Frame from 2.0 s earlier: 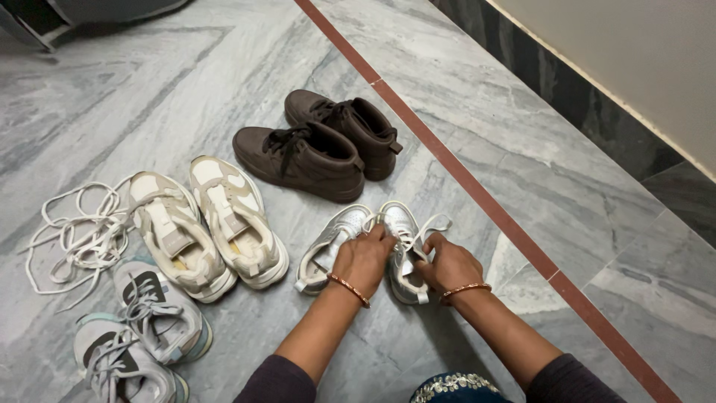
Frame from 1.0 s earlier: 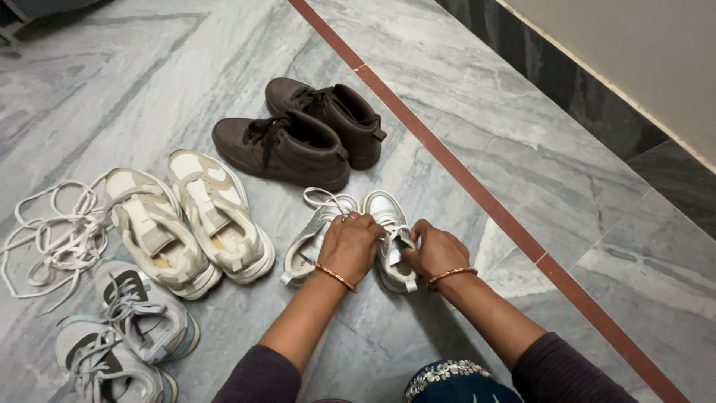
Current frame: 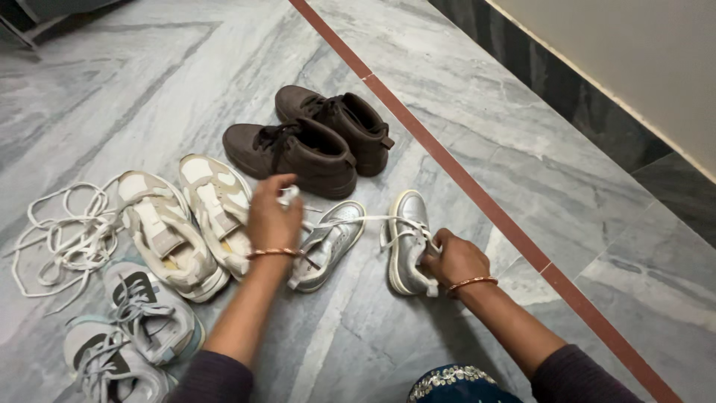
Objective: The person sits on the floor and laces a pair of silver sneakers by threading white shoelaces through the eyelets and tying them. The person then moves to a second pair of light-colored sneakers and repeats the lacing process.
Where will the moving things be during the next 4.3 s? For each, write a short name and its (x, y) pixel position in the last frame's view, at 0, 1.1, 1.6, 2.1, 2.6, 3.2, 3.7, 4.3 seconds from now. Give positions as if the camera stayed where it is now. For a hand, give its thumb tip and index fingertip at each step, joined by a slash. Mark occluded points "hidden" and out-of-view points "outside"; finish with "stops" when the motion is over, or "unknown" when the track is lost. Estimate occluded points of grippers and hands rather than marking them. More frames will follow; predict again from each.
white shoelace: (352, 221) (335, 215) (331, 215) (329, 218) (335, 223) (396, 238) (410, 233) (417, 222)
left hand: (299, 202)/(290, 183) (400, 258)/(396, 231) (395, 253)/(398, 248) (388, 254)/(377, 204) (377, 238)/(373, 199) stops
right hand: (422, 258)/(436, 246) (411, 235)/(415, 238) (414, 231)/(412, 241) (421, 237)/(418, 249) (426, 228)/(427, 229) (443, 229)/(441, 217) (436, 218)/(437, 230) (464, 198)/(460, 203)

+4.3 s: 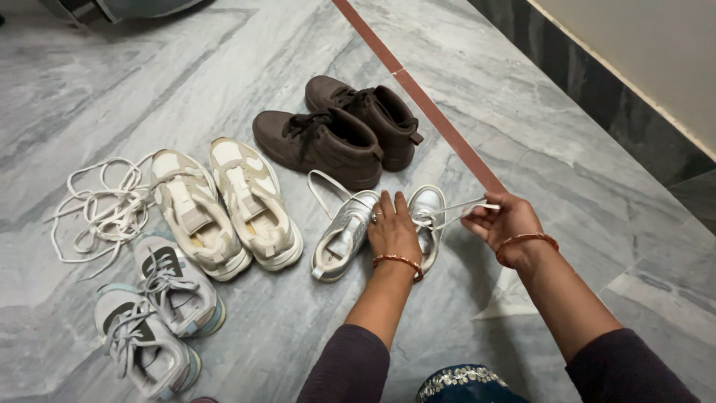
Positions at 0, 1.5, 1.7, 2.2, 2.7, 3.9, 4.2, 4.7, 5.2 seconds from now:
small silver sneaker: (425, 229) (424, 226) (423, 228) (425, 225) (416, 230) (414, 235) (414, 242) (414, 249) (412, 241)
white shoelace: (442, 217) (489, 222) (484, 215) (491, 220) (498, 224) (477, 223) (475, 225) (465, 226) (455, 224)
left hand: (403, 226)/(396, 192) (401, 221)/(394, 188) (399, 223)/(391, 187) (402, 222)/(393, 189) (415, 233)/(413, 212) (416, 221)/(407, 213) (401, 224)/(396, 221) (404, 231)/(390, 239) (384, 218)/(377, 207)
right hand: (492, 196)/(488, 201) (447, 236)/(444, 222) (460, 219)/(458, 219) (495, 226)/(501, 204) (430, 242)/(433, 224) (432, 240)/(429, 228) (429, 245)/(421, 231) (433, 249)/(432, 234) (434, 246)/(434, 229)

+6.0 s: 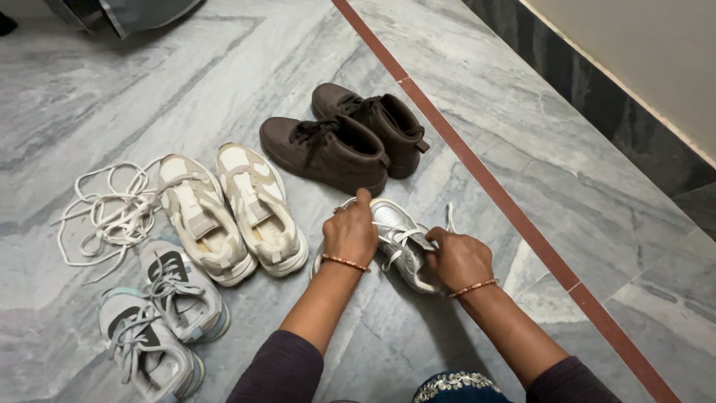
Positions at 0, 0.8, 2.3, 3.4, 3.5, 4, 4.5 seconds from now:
small silver sneaker: (405, 246) (411, 246) (420, 247) (411, 251) stops
white shoelace: (398, 234) (396, 237) (377, 214) (356, 213) (356, 211) (365, 216) (350, 212)
left hand: (367, 220)/(364, 206) (378, 199)/(378, 219) (315, 202)/(322, 195) (317, 201)/(317, 199) (314, 191)/(310, 192) (369, 224)/(363, 215) (383, 205)/(379, 206)
right hand: (431, 254)/(431, 238) (438, 255)/(440, 239) (438, 260)/(444, 255) stops

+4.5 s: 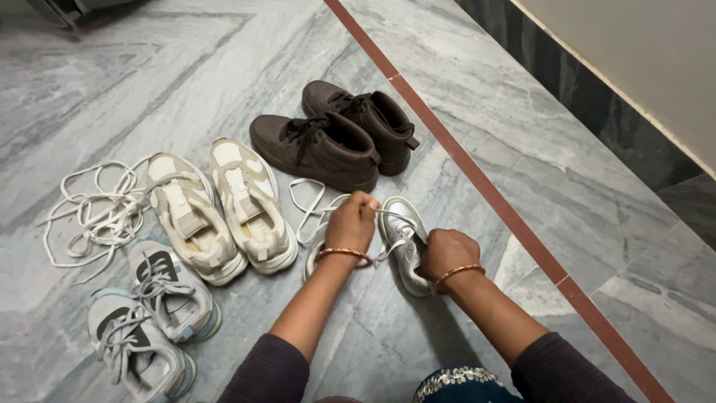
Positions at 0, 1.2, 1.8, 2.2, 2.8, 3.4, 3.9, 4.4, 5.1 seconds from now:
white shoelace: (341, 210) (335, 213) (443, 194) (483, 197) (418, 190) (212, 172) outside (60, 208) (60, 208)
grey and teal sneaker: (138, 345) (138, 345) (138, 345) (138, 345) (138, 345) (138, 345) (138, 345) (138, 345) (136, 327)
light grey shoelace: (121, 336) (121, 336) (121, 336) (121, 336) (121, 336) (121, 336) (121, 336) (121, 336) (101, 322)
left hand: (375, 202)/(371, 204) (403, 268)/(384, 219) (395, 259)/(382, 230) (392, 257)/(383, 239) (414, 196)/(404, 180) (102, 160)/(96, 158) outside outside (160, 320)/(148, 316)
right hand: (428, 259)/(434, 255) (413, 235)/(418, 237) (512, 192)/(498, 193) (564, 177)/(552, 184) (446, 180)/(436, 174) (262, 218)/(258, 168) outside/(18, 218) (53, 171)/(35, 104) (150, 298)/(155, 291)

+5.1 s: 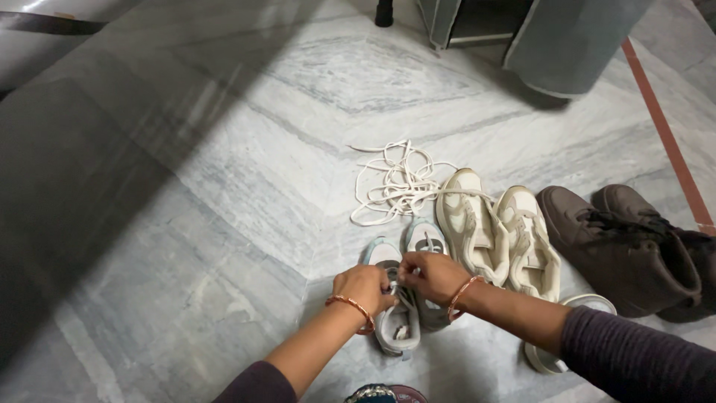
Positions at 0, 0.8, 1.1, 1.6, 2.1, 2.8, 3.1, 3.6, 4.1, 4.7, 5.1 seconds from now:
grey and teal sneaker: (392, 298) (387, 289) (387, 289) (387, 289) (387, 289) (387, 289) (387, 289) (387, 289) (380, 292) stops
light grey shoelace: (395, 284) (399, 281) (392, 284) (397, 275) (398, 276) (396, 274) (393, 273) (395, 275) (387, 275) (387, 273) (367, 268)
left hand: (395, 301)/(384, 290) (379, 279)/(390, 273) (388, 294)/(386, 285) (396, 277)/(389, 282) (392, 278)/(390, 274) (390, 276)/(391, 271) (390, 271)/(389, 271) (392, 270)/(388, 272) (375, 263)/(376, 278) (386, 225)/(391, 233) (307, 173)/(308, 175)
right hand: (403, 282)/(404, 277) (415, 263)/(419, 253) (400, 304)/(402, 291) (400, 283)/(407, 278) (396, 281)/(405, 272) (399, 279)/(400, 275) (405, 281)/(405, 276) (405, 273)/(399, 272) (404, 268)/(400, 285) (404, 280)/(404, 260) (403, 268)/(408, 277)

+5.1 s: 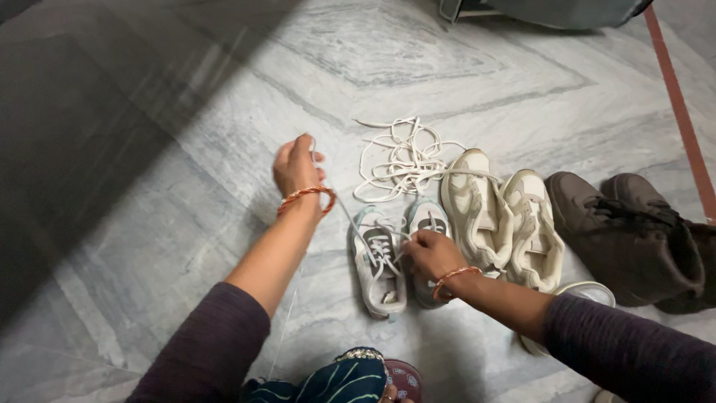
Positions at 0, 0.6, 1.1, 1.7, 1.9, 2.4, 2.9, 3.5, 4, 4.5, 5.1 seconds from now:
grey and teal sneaker: (378, 263) (380, 262) (381, 258) (381, 254) (384, 258) (384, 247) (388, 249) (391, 236) (394, 249) stops
light grey shoelace: (369, 241) (384, 255) (392, 249) (396, 247) (395, 249) (391, 236) (382, 227) (355, 202) (385, 229) (395, 240) (397, 232)
left hand: (313, 140)/(314, 143) (385, 265)/(386, 252) (381, 267)/(384, 252) (381, 264)/(391, 246) (384, 264)/(390, 255) (389, 232)/(381, 245) (379, 208)/(377, 220) (308, 138)/(312, 151) (383, 246)/(373, 212) (391, 271)/(393, 232) (390, 269)/(392, 228)
right hand: (406, 244)/(411, 253) (397, 275)/(404, 252) (409, 248)/(410, 264) (408, 247)/(408, 259) (404, 249)/(412, 251) (408, 245)/(417, 242) (412, 247)/(425, 244) (416, 244)/(430, 245) (404, 251)/(397, 232) (416, 233)/(414, 243) (419, 217)/(418, 221)

